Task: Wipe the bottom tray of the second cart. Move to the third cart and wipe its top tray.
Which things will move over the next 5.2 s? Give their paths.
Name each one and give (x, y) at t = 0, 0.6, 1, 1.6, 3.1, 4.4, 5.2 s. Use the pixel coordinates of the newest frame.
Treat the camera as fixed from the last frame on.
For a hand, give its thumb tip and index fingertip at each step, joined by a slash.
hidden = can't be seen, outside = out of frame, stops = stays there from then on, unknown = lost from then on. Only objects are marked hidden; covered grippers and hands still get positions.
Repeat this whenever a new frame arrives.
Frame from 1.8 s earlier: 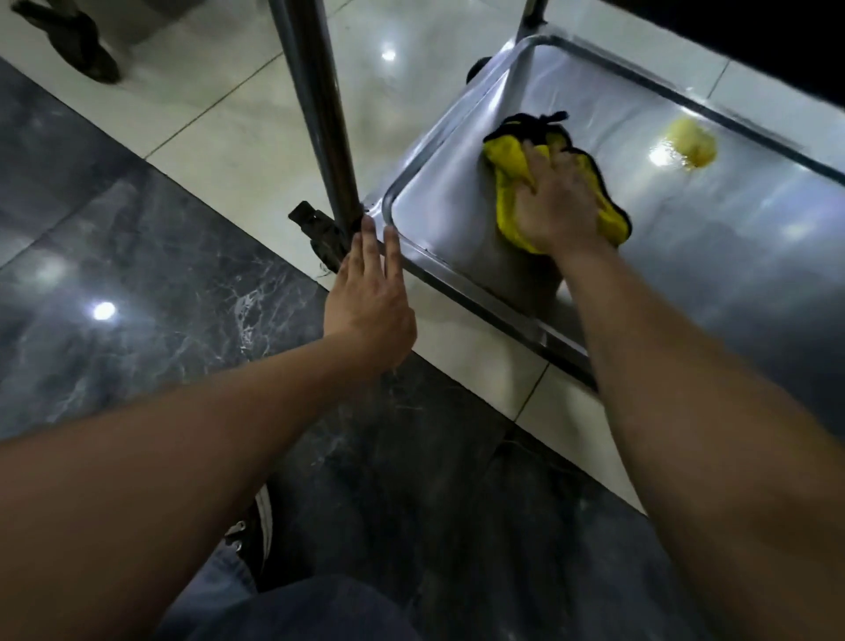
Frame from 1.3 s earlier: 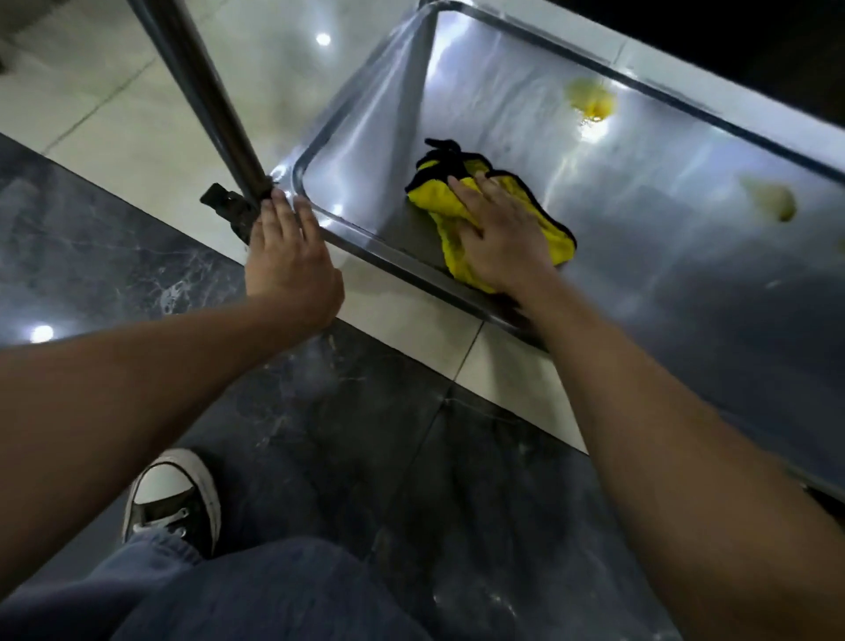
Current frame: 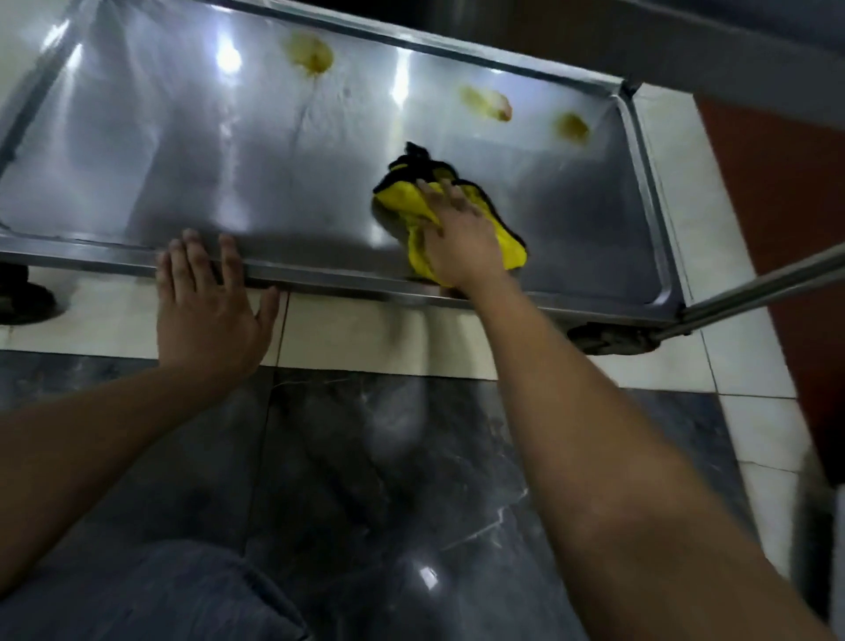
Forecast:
yellow cloth with black trim: (445, 218) (589, 311) (353, 293) hidden hidden hidden hidden
left hand: (273, 288)/(219, 238) (273, 292)/(218, 234) (244, 312)/(232, 247) unknown
right hand: (430, 226)/(430, 183) (572, 307)/(595, 286) (340, 289)/(347, 252) unknown

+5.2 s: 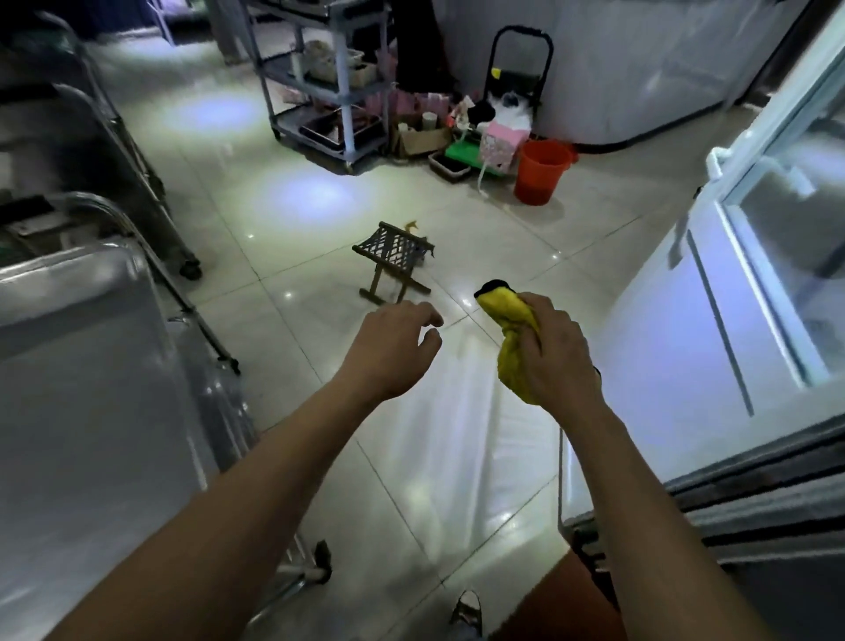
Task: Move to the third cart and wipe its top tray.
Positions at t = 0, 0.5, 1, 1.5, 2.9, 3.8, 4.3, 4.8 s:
yellow cloth with black trim: (519, 340) (452, 224) (353, 172) (287, 177) (307, 436) (250, 560) (283, 558) (262, 572)
left hand: (434, 329)/(439, 320) (393, 237)/(391, 235) (319, 187)/(315, 186) (282, 206)/(272, 212) (328, 447)/(320, 456) (316, 527)/(307, 553) stops
right hand: (527, 324)/(515, 296) (453, 209)/(438, 189) (353, 158)/(335, 148) (280, 171)/(257, 172) (302, 441)/(297, 456) (245, 560)/(230, 573) (289, 556)/(283, 579) (270, 572)/(258, 597)

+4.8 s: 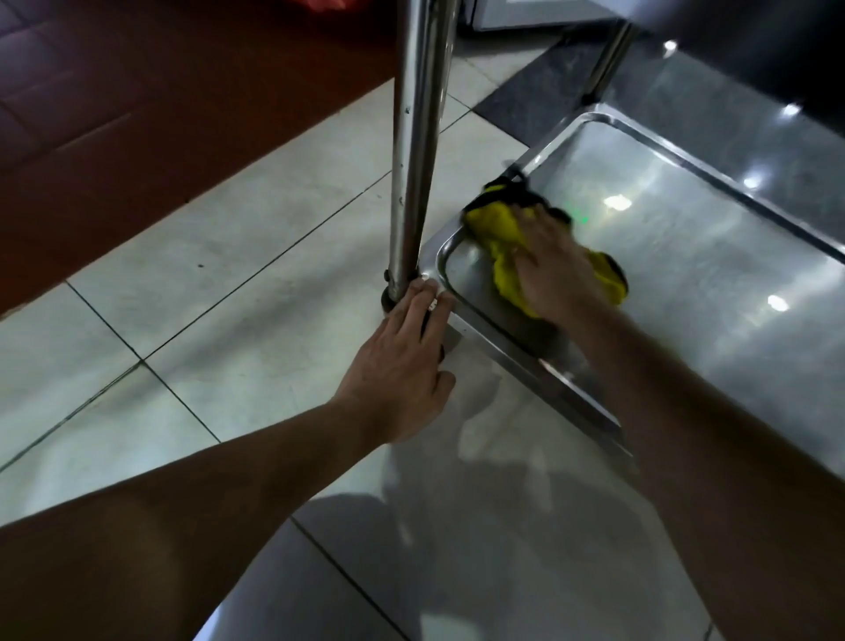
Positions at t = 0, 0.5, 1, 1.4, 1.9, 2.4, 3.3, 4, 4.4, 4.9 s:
yellow cloth with black trim: (535, 251) (540, 264) (610, 400) (621, 383) (640, 304) (656, 323) (605, 316) (787, 452) (820, 485) outside
left hand: (451, 366)/(449, 291) (455, 371)/(449, 292) (461, 379)/(447, 307) (529, 406)/(517, 333) (529, 419)/(523, 333) (527, 427)/(524, 337) (517, 424)/(522, 330) (659, 524)/(675, 426) (666, 539)/(684, 435) (777, 591)/(783, 497)
right hand: (518, 252)/(519, 210) (507, 268)/(510, 227) (580, 403)/(573, 352) (596, 381)/(596, 332) (620, 298)/(628, 258) (624, 317)/(640, 273) (590, 324)/(592, 279) (768, 442)/(787, 392) (794, 477)/(813, 427) outside

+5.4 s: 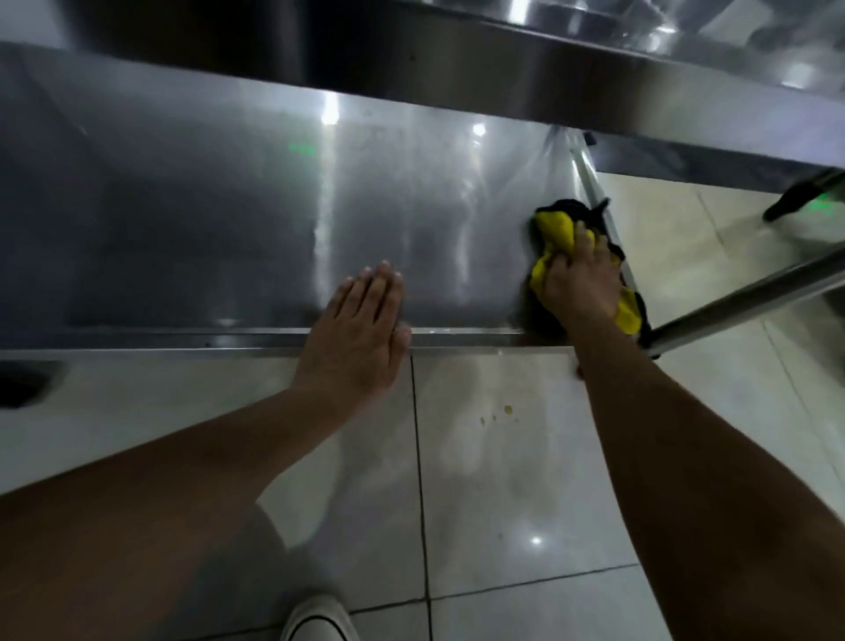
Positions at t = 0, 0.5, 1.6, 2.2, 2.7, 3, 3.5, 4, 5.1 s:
yellow cloth with black trim: (581, 267) (483, 227) (412, 223) (545, 291) (611, 285) (556, 233) (583, 256) (614, 312) (423, 330)
left hand: (405, 319)/(393, 268) (403, 318)/(390, 271) (295, 311)/(249, 261) (403, 314)/(397, 263) (444, 307)/(436, 264) (444, 304)/(436, 261) (446, 351)/(443, 301) (445, 361)/(442, 310) (2, 401)/outside
right hand: (560, 261)/(583, 228) (484, 233)/(489, 192) (391, 224)/(383, 186) (522, 289)/(529, 246) (597, 274)/(615, 241) (542, 229)/(549, 193) (567, 253)/(582, 223) (593, 304)/(608, 275) (374, 327)/(400, 280)

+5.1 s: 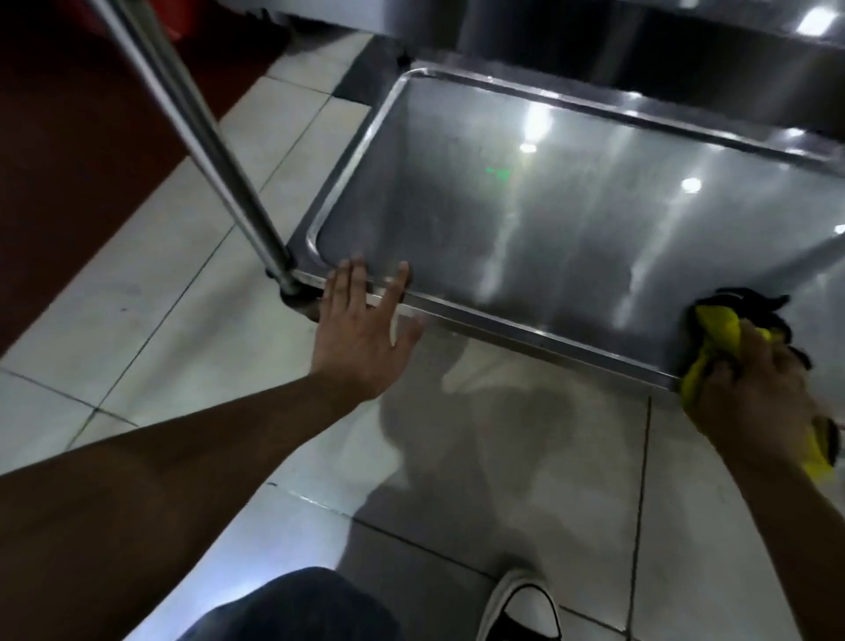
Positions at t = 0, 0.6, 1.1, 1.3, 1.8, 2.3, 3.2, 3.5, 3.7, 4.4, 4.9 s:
yellow cloth with black trim: (747, 370) (429, 223) (485, 296) (603, 340) (678, 411) hidden hidden hidden hidden hidden hidden
left hand: (419, 314)/(400, 263) (372, 292)/(344, 238) (357, 291)/(334, 245) (358, 284)/(330, 243) (439, 363)/(448, 317) unknown
right hand: (695, 351)/(721, 315) (401, 224)/(389, 190) (472, 305)/(449, 277) (589, 345)/(578, 313) (682, 390)/(667, 336) unknown

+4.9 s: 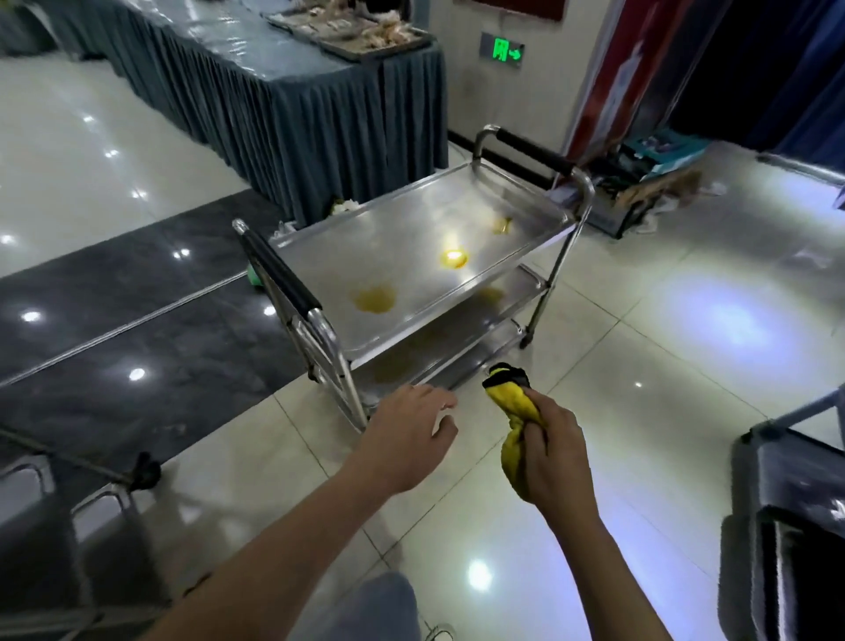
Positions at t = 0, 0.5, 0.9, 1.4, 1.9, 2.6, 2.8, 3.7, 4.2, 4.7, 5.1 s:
yellow cloth with black trim: (520, 428) (467, 312) (426, 292) (385, 302) (339, 260) (340, 304) (355, 311) (326, 258) (296, 250) (315, 242) (346, 272)
left hand: (452, 410)/(455, 396) (425, 307)/(425, 304) (397, 317)/(393, 312) (368, 328)/(334, 329) (365, 327)/(330, 330) (363, 314)/(326, 331) (363, 312)/(325, 329) (342, 306)/(309, 315) stops
right hand: (535, 423)/(521, 392) (472, 298)/(453, 285) (423, 288)/(403, 278) (385, 314)/(366, 307) (334, 274)/(319, 258) (341, 316)/(317, 303) (363, 330)/(335, 317) (325, 274)/(305, 264) (293, 259)/(278, 249) (314, 257)/(296, 247) (347, 271)/(326, 262)

